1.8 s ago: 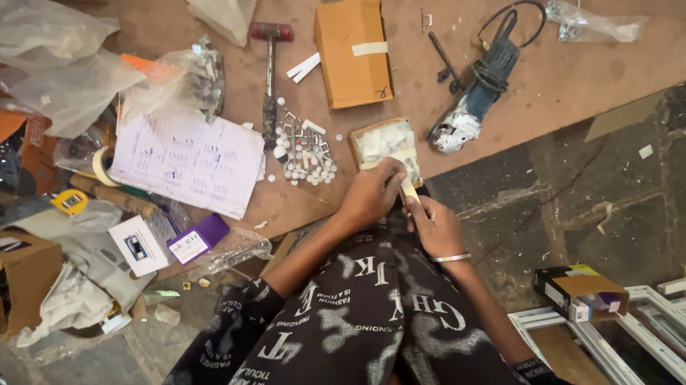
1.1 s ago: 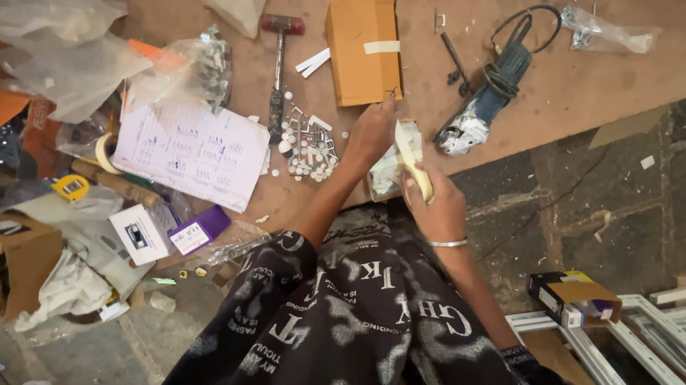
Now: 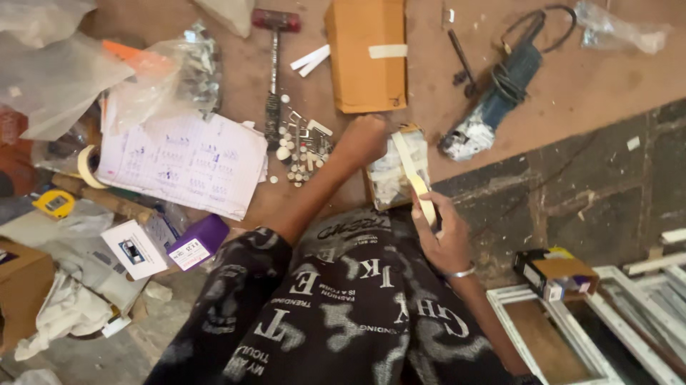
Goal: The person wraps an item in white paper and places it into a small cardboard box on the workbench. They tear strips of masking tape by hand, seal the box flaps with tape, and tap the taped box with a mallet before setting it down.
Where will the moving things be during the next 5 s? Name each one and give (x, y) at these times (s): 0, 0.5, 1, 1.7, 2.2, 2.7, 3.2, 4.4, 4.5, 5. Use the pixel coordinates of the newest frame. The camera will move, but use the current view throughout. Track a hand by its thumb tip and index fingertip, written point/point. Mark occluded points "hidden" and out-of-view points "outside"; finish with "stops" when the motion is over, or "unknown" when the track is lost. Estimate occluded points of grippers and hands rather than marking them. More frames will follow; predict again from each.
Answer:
masking tape roll: (427, 209) (423, 204) (400, 206) (388, 202) (387, 196) (388, 186) hidden (385, 188) (384, 189) hidden
small box with white wrapping: (397, 168) (401, 170) (415, 175) (420, 178) (428, 169) (422, 164) (411, 163) (407, 167) (405, 166) (402, 163)
left hand: (387, 135)/(385, 132) (396, 141)/(391, 126) (403, 157)/(395, 119) (392, 200)/(398, 126) (386, 196)/(401, 116) (380, 186)/(403, 105) (373, 190)/(411, 116) (390, 185)/(407, 117) (386, 182)/(402, 119) (384, 185)/(396, 125)
right hand: (416, 210)/(425, 196) (418, 201)/(421, 186) (395, 202)/(401, 206) (386, 202)/(384, 200) (383, 192)/(378, 203) (388, 180)/(380, 202) (378, 189)/(373, 193) (375, 188)/(373, 191) (373, 190)/(371, 190) (365, 188)/(370, 194)

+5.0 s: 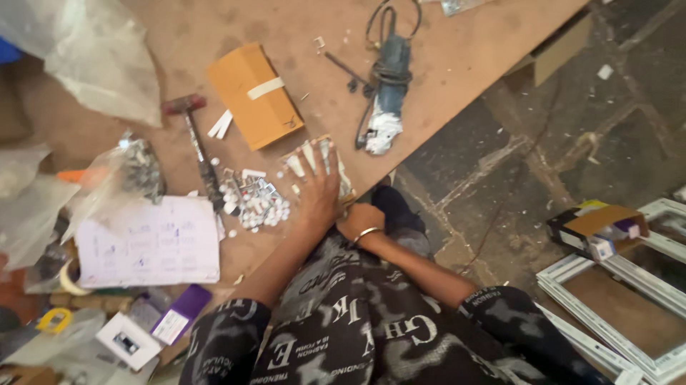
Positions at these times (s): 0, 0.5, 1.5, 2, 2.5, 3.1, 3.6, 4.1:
masking tape roll: hidden hidden (362, 207) (393, 191) (424, 156) (428, 101) (430, 91) (442, 88)
small box with white wrapping: (319, 173) (319, 171) (333, 166) (334, 166) (335, 171) (323, 177) (322, 164) (326, 177)
left hand: (346, 203)/(328, 146) (339, 183)/(338, 150) (342, 200)/(321, 132) (362, 187)/(315, 134) (346, 202)/(317, 135) (337, 209)/(306, 138) (347, 185)/(289, 143) (328, 158)/(290, 151)
right hand: (338, 213)/(348, 217) (357, 218)/(368, 220) (351, 205)/(373, 204) (387, 189)/(399, 192) (417, 154)/(422, 153) (407, 114)/(414, 102) (402, 119)/(411, 101) (369, 152)/(375, 152)

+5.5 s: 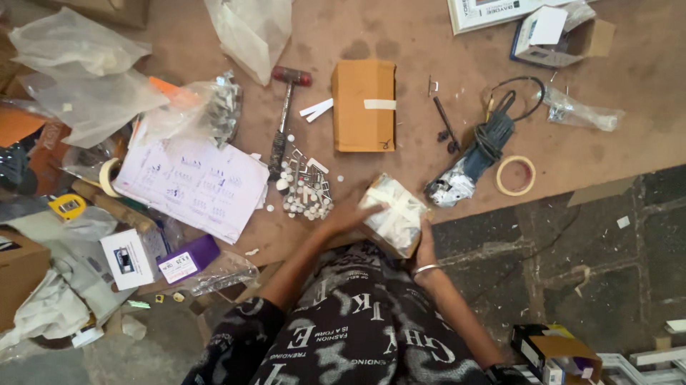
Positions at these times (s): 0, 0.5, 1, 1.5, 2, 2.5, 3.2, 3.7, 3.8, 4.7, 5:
masking tape roll: (516, 175) (516, 175) (516, 175) (516, 175) (516, 175) (516, 175) (516, 175) (516, 175) (516, 175) (502, 170) (467, 183)
small box with white wrapping: (394, 214) (396, 223) (393, 143) (360, 106) (376, 103) (405, 183) (413, 197) stops
orange-brown taped cardboard box: (364, 105) (364, 105) (364, 105) (364, 105) (357, 98) (383, 168) (372, 174) stops
red-headed mallet: (284, 114) (284, 114) (284, 114) (284, 114) (284, 114) (284, 114) (284, 113) (311, 114) (322, 121) (410, 198) (374, 265)
left hand: (384, 208)/(372, 181) (386, 202)/(365, 190) (373, 169)/(384, 167) (398, 136)/(358, 148) (402, 138)/(352, 105) (406, 218)/(370, 168) (293, 122)/(269, 117) (329, 127)/(323, 124) (341, 156)/(334, 137) (399, 199)/(383, 190) (371, 245)/(360, 242)
right hand: (424, 216)/(399, 218) (426, 217)/(403, 213) (387, 106)/(390, 90) (368, 59)/(382, 50) (362, 68)/(375, 63) (395, 138)/(401, 149) (456, 189)/(448, 181) (446, 216)/(438, 212) (448, 211)/(440, 208) (485, 172)/(489, 164) (460, 205)/(455, 192)

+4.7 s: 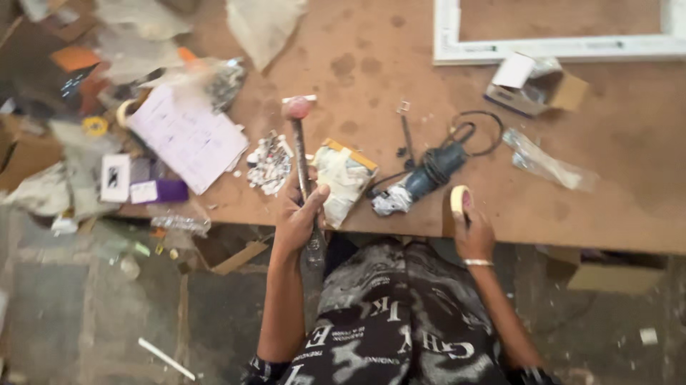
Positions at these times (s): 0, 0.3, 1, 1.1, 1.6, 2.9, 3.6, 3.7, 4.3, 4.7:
masking tape roll: (462, 204) (378, 180) (328, 180) stops
red-headed mallet: (302, 166) (262, 218) (258, 174) (272, 132) (328, 194) (203, 247) (164, 227) (179, 217) (251, 195) (255, 207)
wooden-handled tool: (121, 135) (121, 135) (121, 135) (121, 135) (121, 135) (121, 135) (121, 135) (121, 135) (134, 127) (110, 141)
left hand: (325, 185)/(316, 174) (292, 220)/(287, 216) (317, 193)/(302, 170) (349, 179)/(324, 145) (291, 147)/(318, 178) (195, 213)/(211, 206) (195, 180)/(203, 191) (205, 169)/(216, 176) (194, 132)/(180, 133) (170, 148)/(140, 140)
right hand: (455, 208)/(463, 202) (390, 213)/(386, 198) (347, 230)/(343, 186) (337, 211)/(338, 172) (387, 217)/(403, 204) (306, 272)/(319, 263) (262, 247)/(279, 252) (269, 244)/(284, 248) (307, 228)/(319, 236) (308, 237)/(321, 244)

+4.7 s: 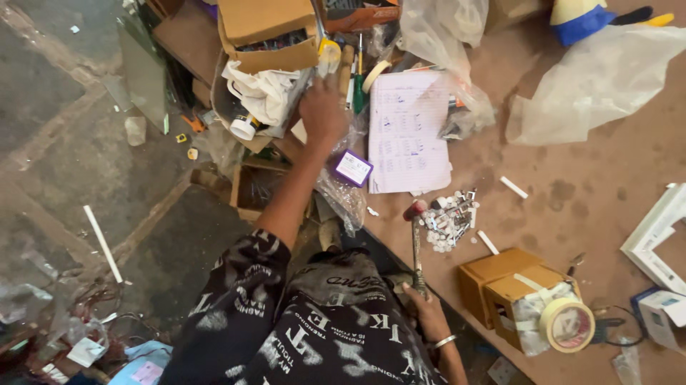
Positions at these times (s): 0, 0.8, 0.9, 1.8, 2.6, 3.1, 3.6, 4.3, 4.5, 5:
red-headed mallet: (416, 246) (404, 241) (401, 239) (405, 239) (394, 227) (406, 232) (401, 227) stops
left hand: (349, 109)/(331, 80) (393, 172)/(385, 169) (396, 170)/(390, 169) (424, 253)/(412, 256) (376, 144)/(372, 135) (383, 229)/(385, 218) (468, 289)/(472, 240) unknown
right hand: (407, 285)/(413, 299) (392, 275)/(395, 285) (391, 276)/(394, 284) (381, 287)/(387, 265) (394, 249)/(400, 247) (381, 247)/(390, 237) (482, 365)/(484, 365) (678, 352)/outside (673, 343)/(683, 352) outside/(631, 377)

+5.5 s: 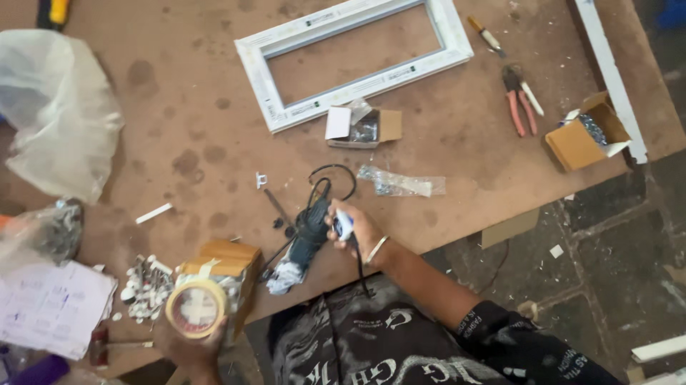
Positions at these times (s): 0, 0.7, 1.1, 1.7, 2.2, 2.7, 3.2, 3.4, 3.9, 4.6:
masking tape roll: (196, 308) (196, 308) (196, 308) (196, 308) (196, 308) (203, 305) (224, 284) (237, 282) (251, 286) (215, 297)
small box with white wrapping: (209, 294) (215, 295) (215, 295) (215, 295) (215, 295) (222, 294) (240, 278) (251, 278) (264, 275) (236, 285)
orange-brown taped cardboard box: (229, 263) (229, 263) (229, 263) (229, 263) (229, 263) (229, 263) (229, 263) (229, 263) (232, 262) (199, 278)
blue and white tape measure: (343, 225) outside outside outside outside outside outside (180, 372) (179, 349) (198, 359)
left hand: (230, 312)/(178, 298) (202, 375)/(204, 318) (246, 345)/(248, 342) (162, 349)/(182, 348) (247, 322)/(264, 311) (222, 336)/(236, 327) (216, 309)/(230, 303) (258, 288)/(272, 294) (246, 297)/(244, 283) (239, 294)/(231, 277)
right hand: (339, 205)/(335, 215) (307, 319)/(291, 290) (328, 281)/(316, 278) (287, 244)/(282, 248) (257, 303)/(254, 301) (250, 294)/(220, 257) (266, 292)/(239, 230) (267, 293)/(260, 229) (265, 293)/(277, 234) (244, 309)/(225, 249)

